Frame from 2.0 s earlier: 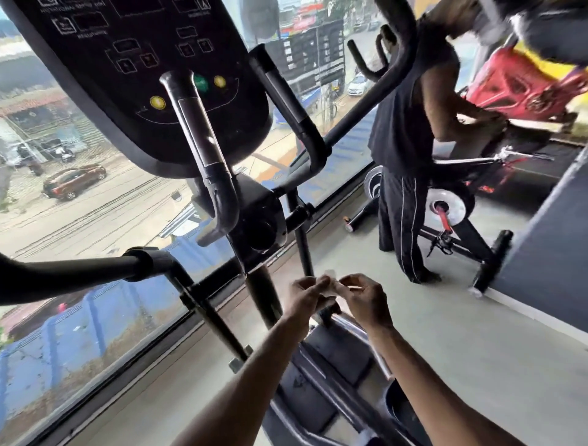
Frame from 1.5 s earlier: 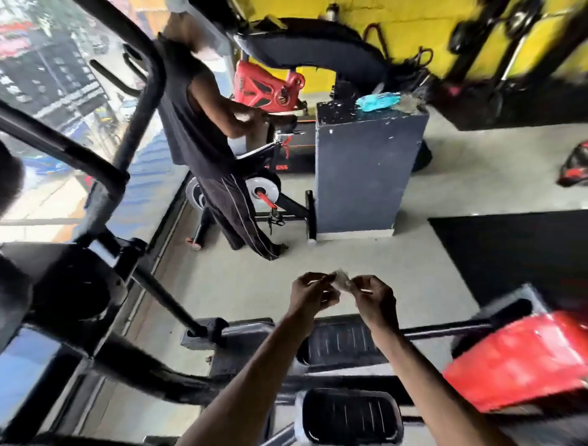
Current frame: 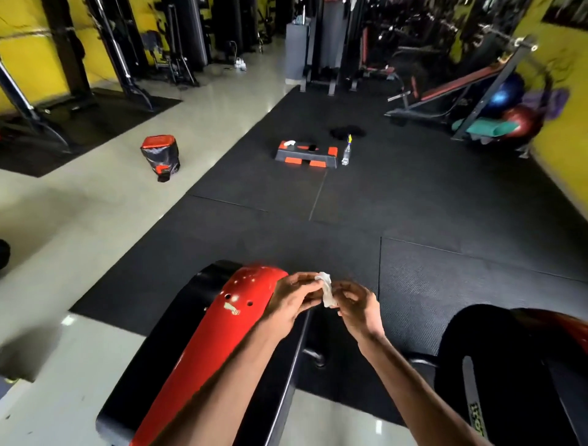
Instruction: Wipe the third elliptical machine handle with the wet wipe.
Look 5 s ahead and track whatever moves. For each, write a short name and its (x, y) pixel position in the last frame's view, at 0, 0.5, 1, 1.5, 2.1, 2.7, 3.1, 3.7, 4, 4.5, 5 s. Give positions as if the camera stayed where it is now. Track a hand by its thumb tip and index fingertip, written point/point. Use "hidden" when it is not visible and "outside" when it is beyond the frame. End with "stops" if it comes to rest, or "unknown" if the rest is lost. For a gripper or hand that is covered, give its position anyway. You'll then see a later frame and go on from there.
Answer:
white wet wipe: (326, 289) (351, 210) (320, 167) (244, 134) (147, 149) (35, 205) outside outside hidden hidden hidden
left hand: (321, 283)/(322, 277) (343, 208)/(345, 205) (311, 166)/(313, 162) (247, 134)/(246, 136) (147, 140)/(146, 148) (23, 202)/(29, 206) outside outside unknown
right hand: (333, 287)/(330, 285) (357, 211)/(356, 209) (319, 156)/(318, 157) (239, 122)/(242, 129) (141, 150)/(140, 153) (8, 205)/(20, 208) outside outside unknown

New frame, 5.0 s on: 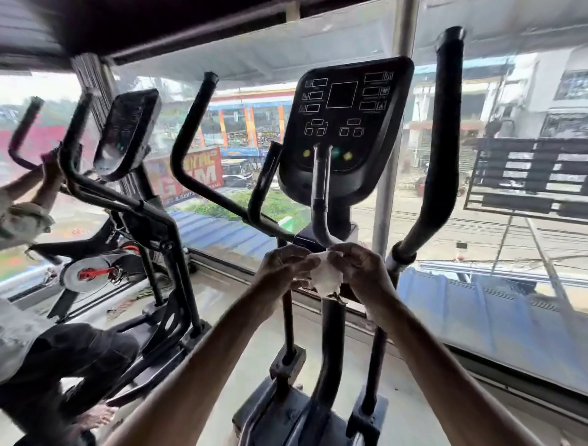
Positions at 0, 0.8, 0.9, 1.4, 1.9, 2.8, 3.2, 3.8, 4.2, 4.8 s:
white wet wipe: (326, 273) (318, 230) (319, 227) (315, 194) (309, 194) (312, 159) (311, 147) (307, 184) (309, 157) (310, 154)
left hand: (323, 259)/(318, 257) (313, 225)/(308, 222) (313, 222)/(311, 219) (307, 211)/(310, 205) (315, 215)/(319, 209) stops
right hand: (330, 257)/(329, 253) (316, 232)/(329, 223) (311, 230)/(319, 220) (316, 204)/(318, 198) (311, 200)/(310, 201) (316, 172)/(313, 167) (316, 157)/(315, 154) (311, 193)/(308, 193) (315, 163)/(313, 161) (315, 157)/(312, 154)

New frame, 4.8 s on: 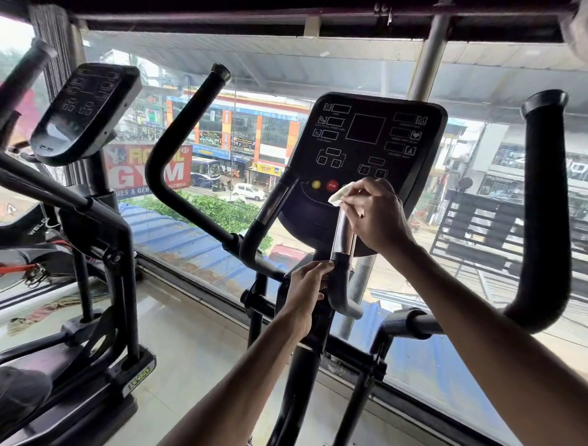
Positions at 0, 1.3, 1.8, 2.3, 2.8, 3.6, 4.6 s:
white wet wipe: (340, 195) (339, 247) (359, 186) (340, 256) (329, 291) (334, 273) (343, 320)
left hand: (330, 265)/(338, 266) (325, 262)/(338, 267) (329, 252)/(335, 252) (334, 266)/(341, 256) (328, 254)/(340, 253) (329, 259)/(336, 254) (344, 276)/(345, 272)
right hand: (346, 200)/(343, 196) (347, 252)/(342, 248) (361, 194)/(359, 189) (344, 267)/(342, 261) (340, 297)/(335, 287) (336, 291)/(335, 282) (341, 318)/(346, 317)

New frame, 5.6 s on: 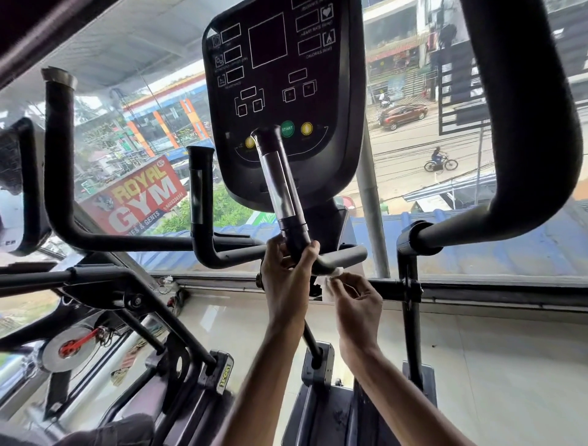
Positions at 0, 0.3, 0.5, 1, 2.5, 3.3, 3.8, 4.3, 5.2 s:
white wet wipe: (331, 282) (338, 276) (351, 267) (340, 272) (371, 252) (359, 243) (354, 242) (350, 247) (344, 252)
left hand: (313, 243)/(304, 243) (312, 243)/(308, 244) (312, 243)/(308, 246) (313, 243)/(311, 247) (316, 254)/(310, 255) stops
right hand: (332, 277)/(333, 276) (337, 272)/(338, 270) (346, 263)/(344, 264) (338, 276)/(341, 267) (366, 248)/(367, 252) (369, 249)/(356, 245) (365, 238)/(350, 248) (378, 239)/(352, 245) (365, 255)/(342, 243)

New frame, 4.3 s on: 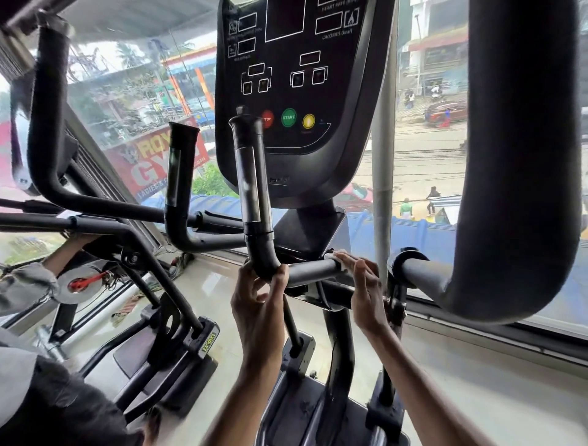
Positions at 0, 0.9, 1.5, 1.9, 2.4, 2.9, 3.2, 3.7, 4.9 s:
white wet wipe: (332, 258) (319, 265) (306, 263) (324, 257) (299, 259) (283, 258) (322, 263) (341, 265) (273, 254)
left hand: (282, 265)/(276, 263) (280, 267)/(277, 267) (283, 267)/(278, 267) (283, 268)/(279, 269) (266, 264)/(262, 252) (260, 262)/(260, 262) stops
right hand: (362, 258)/(335, 256) (338, 274)/(320, 255) (326, 277)/(313, 255) (331, 267)/(324, 251) (311, 267)/(303, 256) (292, 276)/(288, 261) (327, 283)/(326, 262) (337, 284)/(339, 261) (279, 272)/(281, 257)

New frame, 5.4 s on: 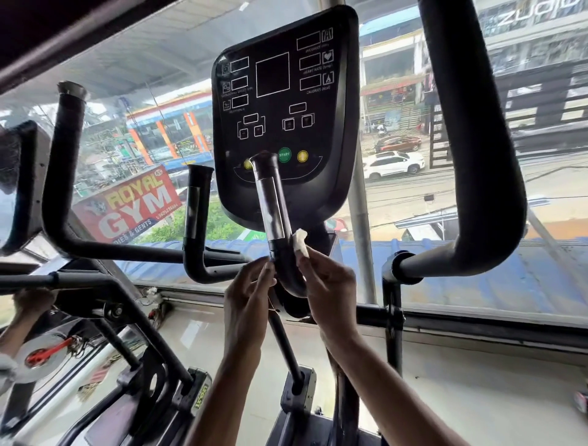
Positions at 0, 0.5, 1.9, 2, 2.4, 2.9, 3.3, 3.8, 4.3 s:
white wet wipe: (300, 242) (289, 214) (295, 229) (299, 257) (292, 263) (313, 284) (316, 322) (308, 331) (304, 320)
left hand: (269, 263)/(275, 258) (270, 246)/(272, 241) (273, 250)/(274, 242) (271, 254)/(275, 245) (273, 264)/(279, 256) (273, 267)/(276, 256) (282, 306)/(284, 297) (310, 338)/(308, 332) (303, 317)/(301, 313)
right hand: (301, 250)/(294, 246) (290, 229)/(291, 219) (296, 244)/(295, 238) (300, 271)/(297, 263) (296, 277)/(295, 262) (321, 300)/(316, 284) (324, 327)/(318, 318) (318, 335)/(319, 327) (328, 309)/(336, 292)

